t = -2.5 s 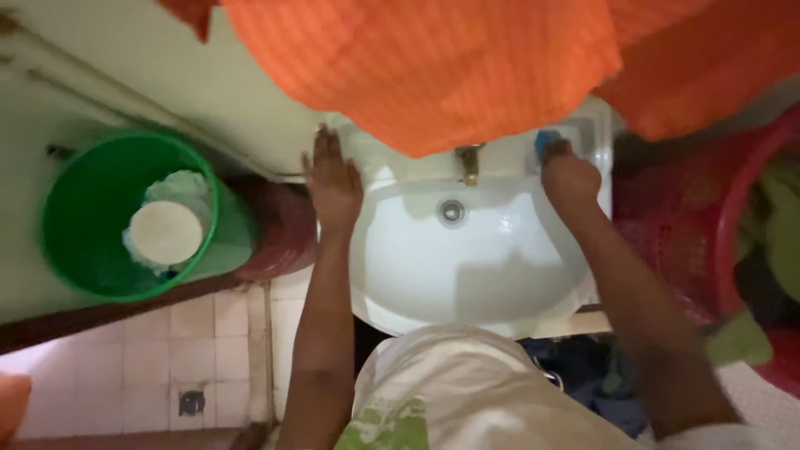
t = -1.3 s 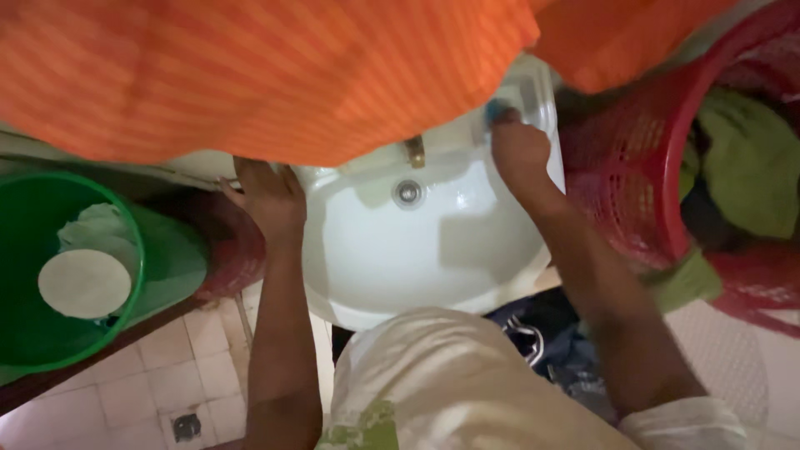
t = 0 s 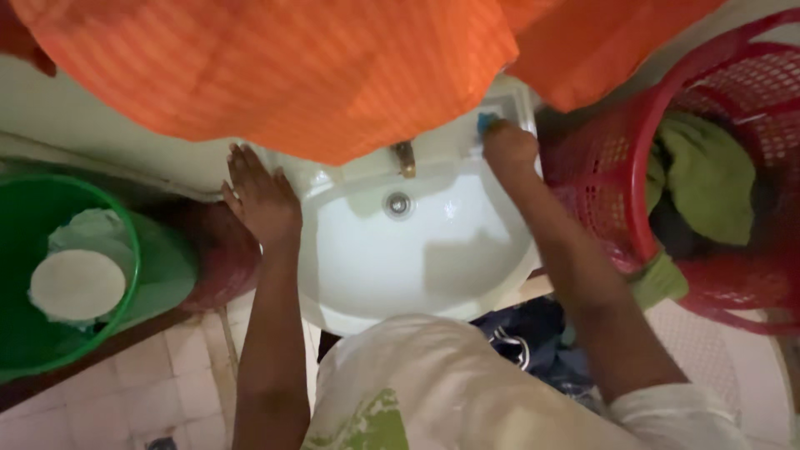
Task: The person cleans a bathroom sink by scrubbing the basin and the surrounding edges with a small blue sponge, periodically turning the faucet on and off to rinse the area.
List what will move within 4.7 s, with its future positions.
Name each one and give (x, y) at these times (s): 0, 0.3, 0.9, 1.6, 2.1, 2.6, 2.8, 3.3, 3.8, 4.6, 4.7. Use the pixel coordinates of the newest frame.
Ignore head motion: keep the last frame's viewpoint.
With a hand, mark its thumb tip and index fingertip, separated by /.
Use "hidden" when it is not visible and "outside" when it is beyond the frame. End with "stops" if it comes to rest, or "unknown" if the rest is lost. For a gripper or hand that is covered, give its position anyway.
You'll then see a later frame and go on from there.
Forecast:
small blue scrub brush with handle: (488, 125) (487, 126) (474, 136) (312, 177) (314, 167) (287, 148) (294, 165) (298, 158) (335, 156) (330, 164) (316, 146)
left hand: (279, 171)/(244, 149) (280, 173)/(246, 151) (268, 173)/(244, 151) (269, 165)/(244, 147) (258, 167)/(229, 145) (260, 165)/(231, 142) (258, 162)/(229, 140) (262, 170)/(230, 147) (261, 179)/(226, 149) stops
right hand: (495, 140)/(499, 141) (495, 140)/(499, 134) (476, 149)/(491, 149) (321, 187)/(334, 177) (313, 171)/(327, 172) (296, 167)/(307, 171) (307, 180)/(314, 180) (322, 183)/(325, 186) (349, 164)/(350, 167) (349, 166)/(349, 170) (338, 160)/(337, 164)

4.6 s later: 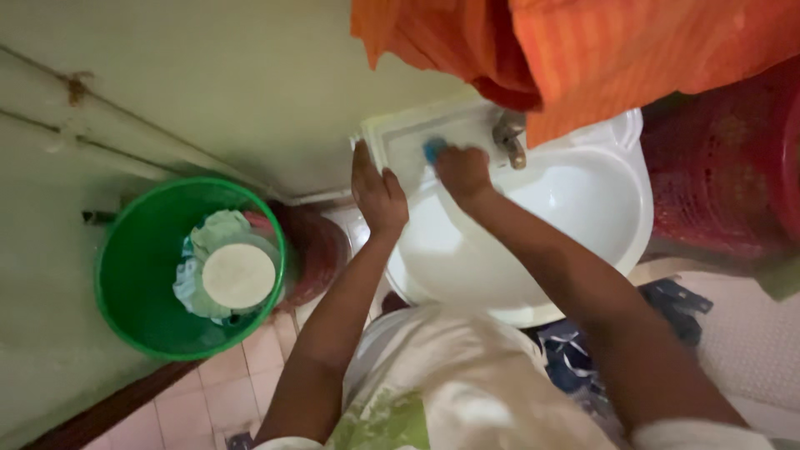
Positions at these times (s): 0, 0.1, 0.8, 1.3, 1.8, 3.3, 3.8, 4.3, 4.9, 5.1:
small blue scrub brush with handle: (435, 153) (425, 135) (414, 142) (398, 161) (402, 140) (444, 132) (462, 131) (444, 144) (435, 146) (427, 134)
left hand: (385, 166)/(359, 139) (384, 166)/(359, 138) (382, 166)/(358, 139) (383, 164)/(358, 135) (384, 165)/(359, 135) (380, 161)/(362, 133) (383, 159)/(363, 129) (378, 154)/(359, 126) (374, 149)/(354, 119) (381, 152)/(363, 122)
right hand: (453, 155)/(453, 158) (445, 148)/(443, 152) (425, 153)/(429, 150) (419, 167)/(422, 163) (422, 151)/(421, 148) (456, 146)/(456, 137) (474, 143)/(474, 133) (451, 158)/(468, 150) (449, 158)/(459, 145) (439, 142)/(443, 140)

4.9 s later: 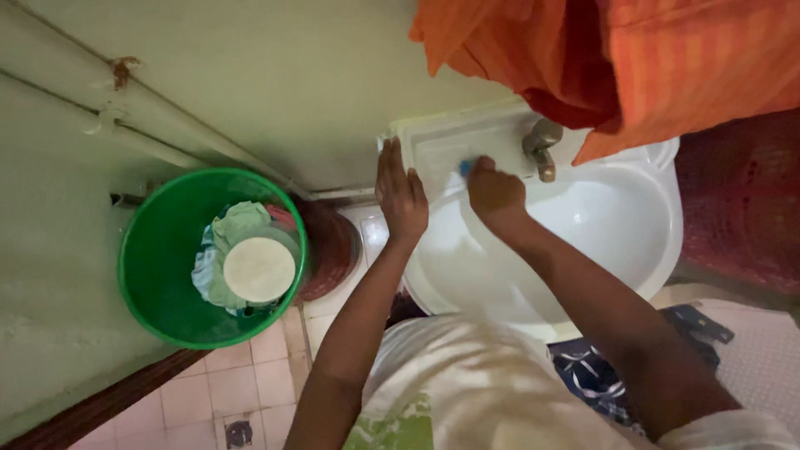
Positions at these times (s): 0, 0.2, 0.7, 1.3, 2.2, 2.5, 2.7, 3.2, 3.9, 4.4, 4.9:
small blue scrub brush with handle: (468, 169) (461, 156) (477, 181) (460, 152) (465, 169) (469, 176) (467, 151) (430, 177) (453, 224) (541, 238) (523, 236)
left hand: (411, 172)/(394, 142) (418, 175)/(402, 144) (424, 176)/(411, 148) (412, 192)/(402, 159) (414, 190)/(390, 155) (412, 189)/(383, 153) (412, 188)/(384, 152) (408, 182)/(382, 152) (407, 182)/(383, 155) (403, 184)/(381, 162) (401, 184)/(384, 163)
right hand: (482, 181)/(492, 170) (473, 165)/(477, 163) (491, 200)/(500, 192) (472, 173)/(486, 170) (475, 174)/(486, 172) (478, 179)/(486, 177) (475, 160)/(483, 158) (448, 183)/(449, 174) (534, 194)/(482, 184) (576, 255)/(574, 260) (523, 254)/(532, 233)

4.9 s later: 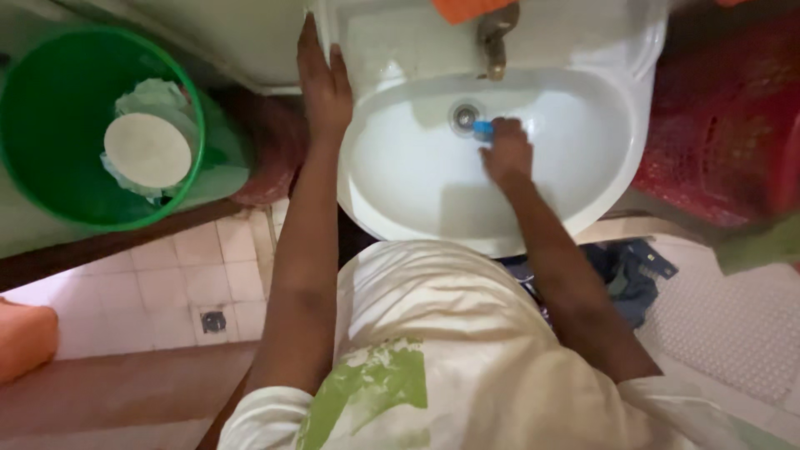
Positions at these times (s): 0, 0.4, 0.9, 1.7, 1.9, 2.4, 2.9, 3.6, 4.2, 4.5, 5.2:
small blue scrub brush with handle: (485, 131) (482, 124) (441, 108) (415, 171) (377, 172) (548, 124) (433, 121) (434, 171) (569, 132) (528, 155) (389, 106)
left hand: (333, 50)/(311, 20) (329, 49)/(309, 19) (328, 48)/(303, 17) (324, 40)/(300, 11) (323, 40)/(301, 15) (328, 42)/(303, 12) (334, 44)/(312, 15) (330, 35)/(308, 4) (337, 38)/(315, 9) (338, 30)/outside (335, 34)/(310, 2)
right hand: (484, 152)/(495, 128) (488, 147)/(495, 127) (440, 112)/(455, 106) (426, 186)/(431, 176) (403, 173)/(406, 172) (554, 137)/(563, 121) (447, 128)/(449, 121) (454, 181)/(456, 176) (572, 143)/(581, 142) (538, 167)/(542, 160) (399, 115)/(408, 97)

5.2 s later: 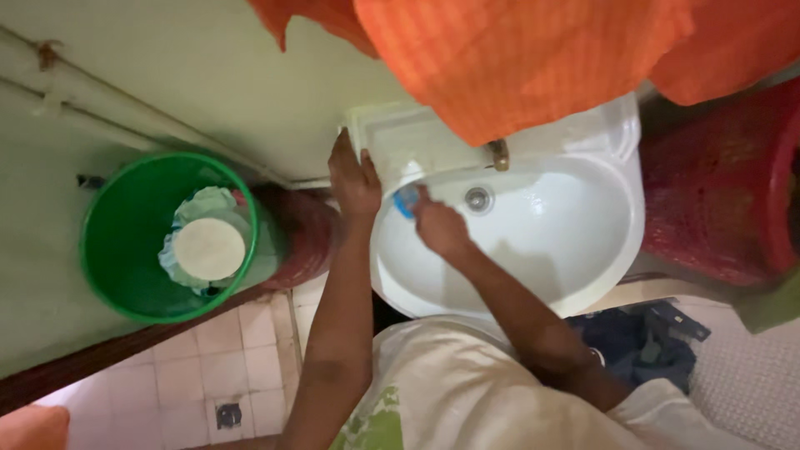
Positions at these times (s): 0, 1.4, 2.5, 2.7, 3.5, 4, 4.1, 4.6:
small blue scrub brush with handle: (408, 201) (381, 176) (422, 136) (389, 170) (393, 164) (401, 137) (378, 144) (463, 178)
right hand: (416, 209)/(423, 193) (393, 194)/(397, 161) (436, 157)/(429, 119) (412, 188)/(398, 154) (416, 183)/(404, 146) (403, 154)/(407, 128) (389, 164)/(393, 139) (482, 201)/(480, 168)

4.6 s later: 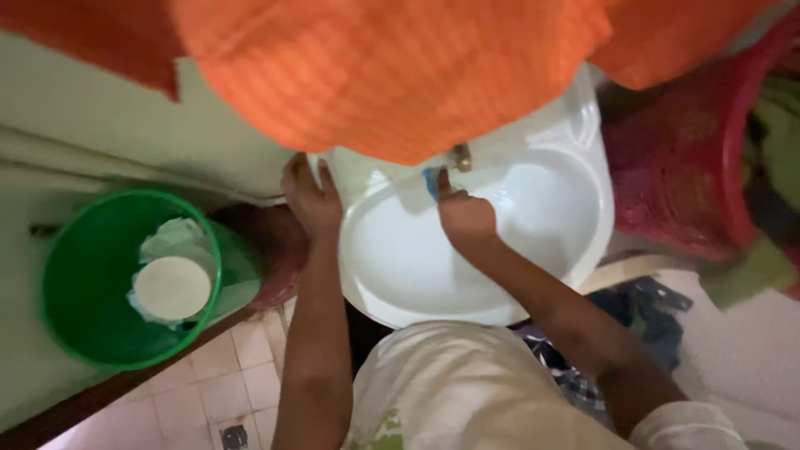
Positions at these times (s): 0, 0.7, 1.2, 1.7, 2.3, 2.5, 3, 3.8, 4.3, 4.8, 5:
small blue scrub brush with handle: (434, 184) (525, 128) (513, 139) (548, 118) (512, 130) (510, 128) (526, 117) (504, 145) stops
left hand: (322, 163)/(301, 153) (319, 159)/(302, 147) (322, 162)/(301, 147) (320, 161)/(304, 153) (320, 164)/(305, 150) (318, 167)/(303, 150) (320, 170)/(301, 153) (317, 163)/(303, 145) (318, 160)/(303, 143) (352, 180)/(327, 157) (444, 214)/(442, 188)
right hand: (456, 204)/(449, 172) (541, 148)/(533, 112) (535, 140)/(538, 150) (551, 132)/(561, 138) (512, 139)/(508, 138) (495, 142)/(491, 132) (523, 135)/(523, 116) (526, 249)/(535, 241) (528, 265)/(536, 269) (506, 274)/(520, 238) (508, 268)/(519, 246)

